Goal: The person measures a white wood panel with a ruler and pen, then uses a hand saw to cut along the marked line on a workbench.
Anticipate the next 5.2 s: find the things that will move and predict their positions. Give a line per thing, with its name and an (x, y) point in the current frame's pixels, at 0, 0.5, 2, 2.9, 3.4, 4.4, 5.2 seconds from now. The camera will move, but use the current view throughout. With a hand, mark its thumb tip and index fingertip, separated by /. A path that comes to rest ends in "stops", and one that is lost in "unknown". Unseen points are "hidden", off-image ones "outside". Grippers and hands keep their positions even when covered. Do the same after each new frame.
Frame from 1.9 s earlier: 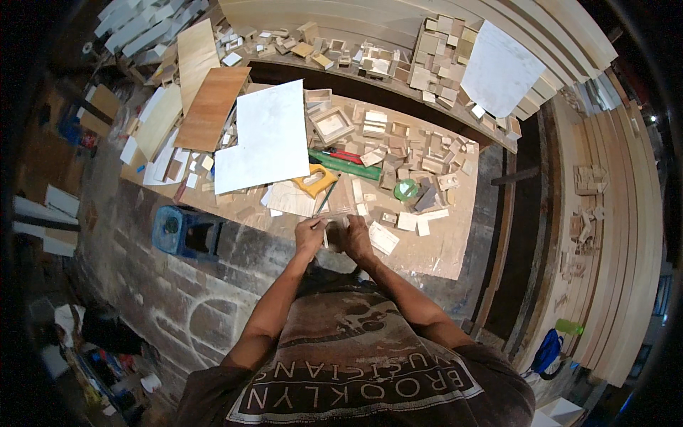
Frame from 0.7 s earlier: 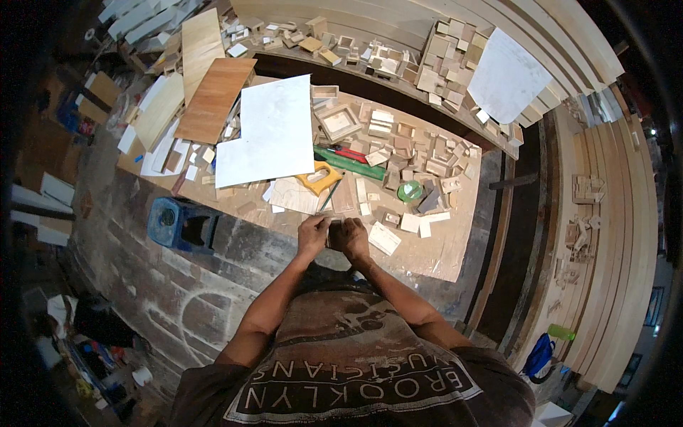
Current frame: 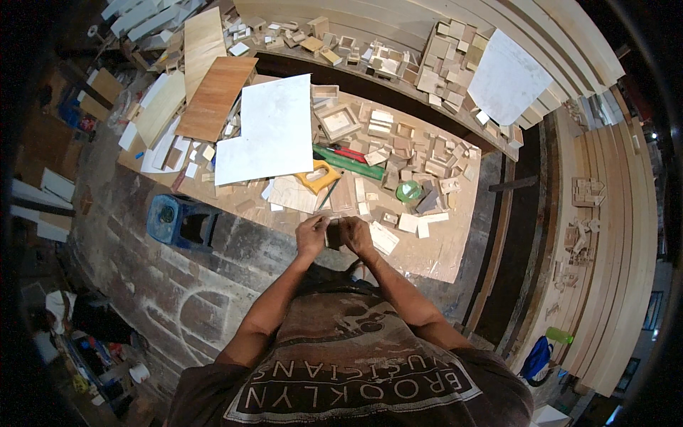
left hand: (327, 219)/(324, 217) (328, 220)/(326, 217) (316, 222)/(340, 199) (324, 221)/(335, 218) (321, 228)/(338, 217) stops
right hand: (340, 222)/(341, 226) (339, 220)/(337, 214) (337, 221)/(345, 209) (343, 232)/(348, 224) (342, 237)/(344, 232) stops

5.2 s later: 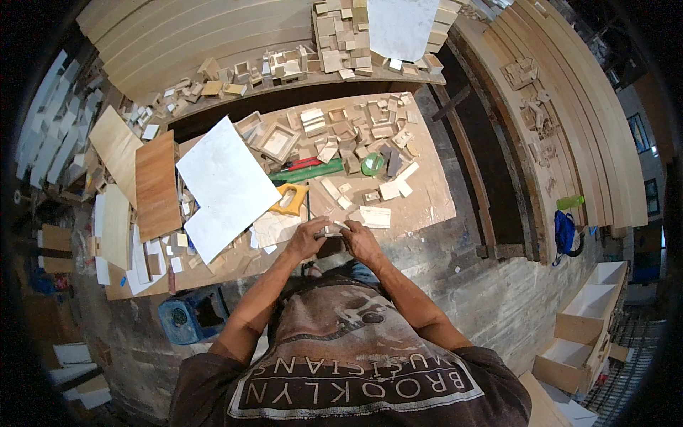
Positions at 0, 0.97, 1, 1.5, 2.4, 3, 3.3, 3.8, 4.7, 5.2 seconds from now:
right hand: (344, 238)/(343, 231) (346, 240)/(341, 230) (346, 240)/(342, 230) (348, 230)/(341, 222) (341, 225)/(336, 217) (338, 225)/(336, 219) (340, 225)/(337, 219) (340, 226)/(336, 220) (336, 242)/(336, 238) (336, 241)/(333, 236)

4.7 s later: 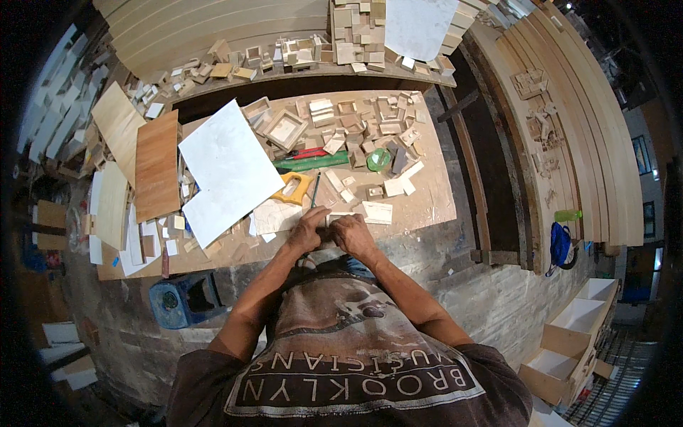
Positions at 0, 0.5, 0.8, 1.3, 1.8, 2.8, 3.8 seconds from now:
right hand: (336, 235)/(336, 230) (335, 233)/(333, 228) (338, 236)/(333, 228) (363, 218)/(369, 207) (361, 217)/(365, 220) (349, 221)/(358, 224) (355, 232)/(354, 206)

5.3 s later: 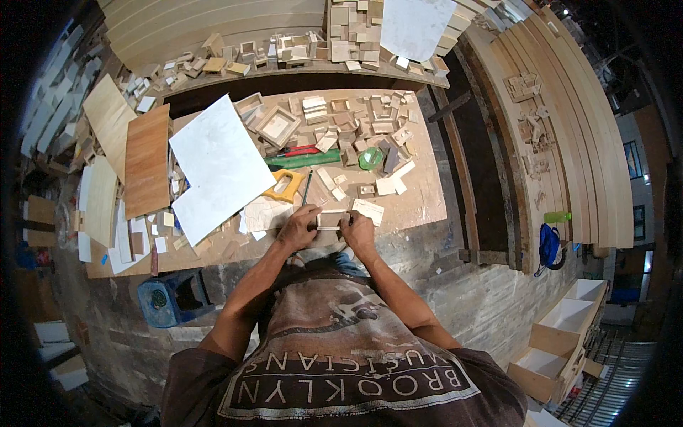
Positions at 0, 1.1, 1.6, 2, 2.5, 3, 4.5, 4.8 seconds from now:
right hand: (344, 220)/(349, 215) (354, 227)/(347, 207) (347, 223)/(350, 207) (337, 219)/(350, 225) (339, 217)/(348, 222) (350, 218)/(353, 212) (344, 235)/(338, 211) (343, 235)/(337, 211)

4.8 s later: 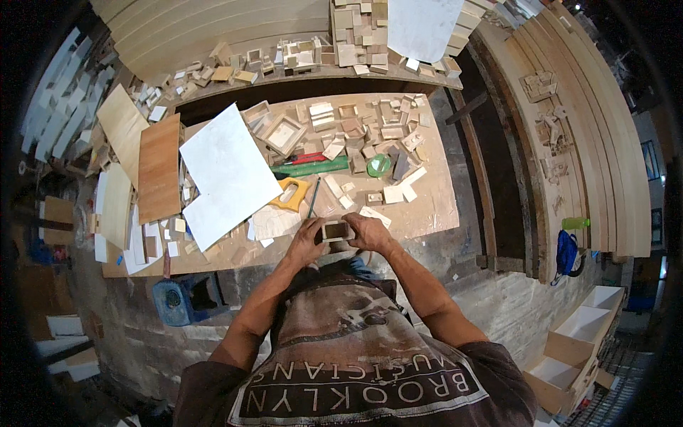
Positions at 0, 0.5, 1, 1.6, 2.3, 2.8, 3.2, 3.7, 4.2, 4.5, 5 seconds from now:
right hand: (352, 243)/(347, 219) (351, 240)/(348, 214) (323, 237)/(335, 234) (328, 232)/(333, 234) (327, 233)/(333, 235) (329, 238)/(334, 233) (327, 237)/(333, 234) (324, 229)/(332, 239) (324, 229)/(334, 236) (328, 230)/(330, 221) (329, 232)/(325, 224)

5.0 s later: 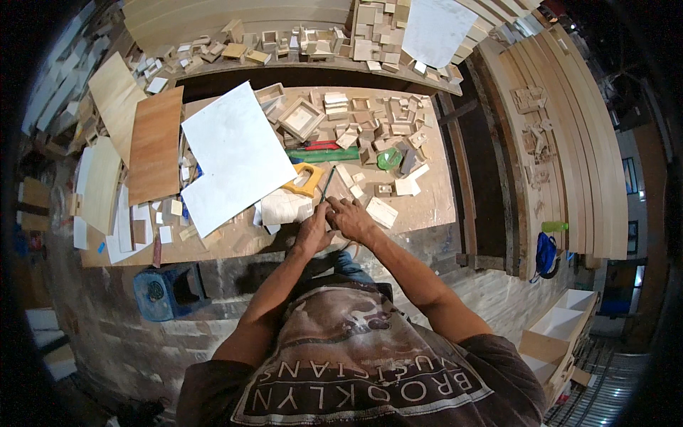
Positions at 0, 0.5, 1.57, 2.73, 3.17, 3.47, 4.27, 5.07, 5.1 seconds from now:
small folded piece of sandpaper: hidden (376, 224) (354, 221) hidden hidden hidden hidden hidden hidden
left hand: (334, 233)/(327, 206) (335, 232)/(336, 205) (333, 232)/(335, 208) (333, 232)/(335, 210) (334, 232)/(335, 209) (333, 232)/(334, 208) (331, 232)/(332, 208) (334, 227)/(322, 226) (333, 226)/(322, 225)
right hand: (336, 221)/(331, 213) (372, 226)/(374, 210) (352, 220)/(363, 224) (358, 217)/(360, 208) (357, 217)/(360, 208) (359, 228)/(360, 199) (354, 233)/(350, 208) (345, 233)/(337, 209) (344, 232)/(335, 209)

